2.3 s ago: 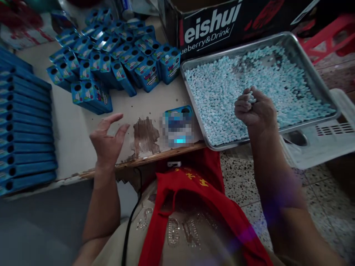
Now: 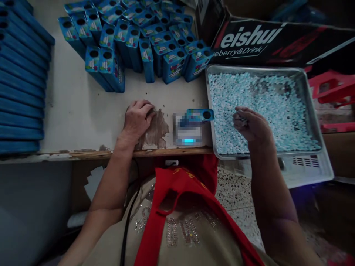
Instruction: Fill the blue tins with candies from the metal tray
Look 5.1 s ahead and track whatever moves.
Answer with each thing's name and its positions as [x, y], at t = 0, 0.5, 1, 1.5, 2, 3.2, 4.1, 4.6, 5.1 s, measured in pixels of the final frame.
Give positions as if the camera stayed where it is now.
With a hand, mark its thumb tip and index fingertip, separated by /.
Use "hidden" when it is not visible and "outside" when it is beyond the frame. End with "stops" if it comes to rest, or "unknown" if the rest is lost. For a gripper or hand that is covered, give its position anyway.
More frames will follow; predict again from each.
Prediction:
handful of pale blue candies: [240, 118] [227, 114] [218, 108] [219, 106] hidden hidden [246, 121] [244, 120] [253, 130]
left hand: [152, 113]/[155, 111] [152, 112]/[155, 110] [152, 111]/[153, 109] [152, 111]/[153, 110] [154, 111]/[155, 110] [153, 105]/[152, 101] [152, 104]/[150, 100] [154, 104]/[153, 98] [152, 109]/[155, 110]
right hand: [234, 110]/[236, 110] [213, 108]/[219, 111] [201, 118]/[203, 114] [202, 114]/[203, 113] [210, 113]/[206, 111] [222, 123]/[231, 125] [240, 111]/[245, 114] [240, 115]/[247, 113] [245, 115]/[258, 123]

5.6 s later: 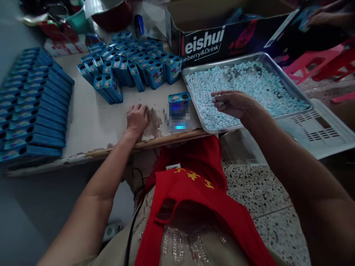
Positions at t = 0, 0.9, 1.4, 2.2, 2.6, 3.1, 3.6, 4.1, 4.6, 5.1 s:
left hand: [146, 112]/[149, 110] [145, 113]/[149, 110] [146, 113]/[150, 111] [175, 133]/[170, 107] [175, 132]/[169, 106] [174, 125]/[169, 99] [172, 119]/[165, 88] [158, 105]/[152, 92] [169, 94]/[164, 83] [166, 94]/[163, 89]
right hand: [210, 101]/[212, 96] [184, 97]/[182, 98] [181, 100]/[182, 96] [213, 102]/[214, 101] [187, 92]/[186, 91] [179, 88]/[177, 90] [204, 118]/[199, 105] [212, 106]/[214, 104] [201, 90]/[205, 87] [183, 78]/[181, 76]

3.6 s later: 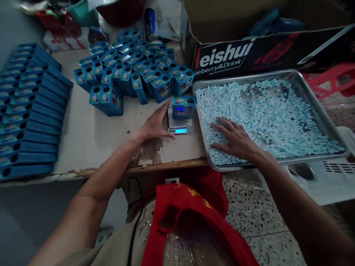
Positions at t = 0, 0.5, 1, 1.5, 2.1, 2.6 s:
left hand: [176, 139]/[172, 102] [162, 122]/[158, 106] [176, 114]/[171, 100] [173, 116]/[170, 107] [172, 112]/[168, 103] [167, 111]/[162, 99]
right hand: [212, 143]/[208, 128] [224, 135]/[226, 133] [214, 117]/[219, 114] [194, 101]/[193, 99] [210, 91]/[212, 88] [219, 111]/[215, 108]

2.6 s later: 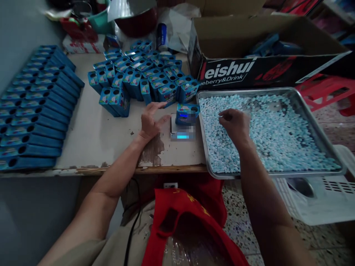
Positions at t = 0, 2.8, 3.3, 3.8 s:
blue candy tin: [120, 102] [115, 108] [181, 120] [181, 119]
right hand: [221, 120]/[218, 117] [122, 93]/[114, 96] [188, 119]/[188, 116] [218, 108]/[217, 105]

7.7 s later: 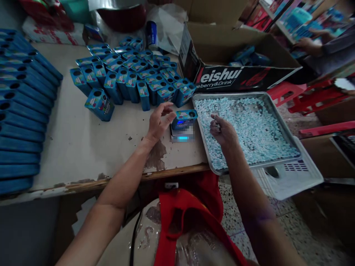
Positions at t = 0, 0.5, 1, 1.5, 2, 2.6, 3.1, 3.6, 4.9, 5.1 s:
blue candy tin: [184, 120] [184, 119] [183, 118] [212, 109] [185, 115] [186, 118] [186, 118] [186, 118] [88, 48] [30, 13]
handful of pale blue candies: [216, 127] [220, 117] hidden hidden hidden hidden hidden hidden hidden hidden
left hand: [176, 113]/[174, 106] [182, 119]/[178, 108] [184, 124]/[178, 115] [207, 106]/[213, 106] [186, 119]/[175, 111] [157, 108]/[151, 108] [155, 111]/[154, 111] [155, 111]/[156, 114] [97, 67]/[87, 34] [38, 30]/[23, 1]
right hand: [211, 114]/[213, 116] [213, 105]/[216, 107] [218, 103]/[213, 112] [215, 106]/[211, 112] [213, 116]/[215, 107] [219, 112]/[225, 110] [219, 109]/[226, 113] [209, 110]/[208, 113] unknown

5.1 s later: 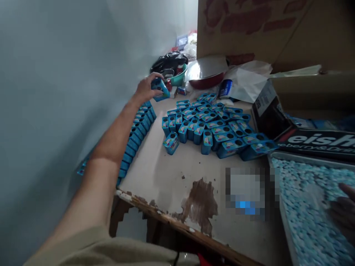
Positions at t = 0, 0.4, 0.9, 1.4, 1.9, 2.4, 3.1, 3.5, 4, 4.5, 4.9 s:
blue candy tin: [161, 89] [150, 105] hidden hidden hidden hidden hidden hidden hidden hidden hidden
blue candy tin: [171, 143] [171, 143] [171, 143] [204, 161] [266, 183] [266, 183] [280, 182] outside outside [270, 178] [267, 185]
left hand: [160, 95]/[160, 85] [159, 101]/[155, 101] unknown

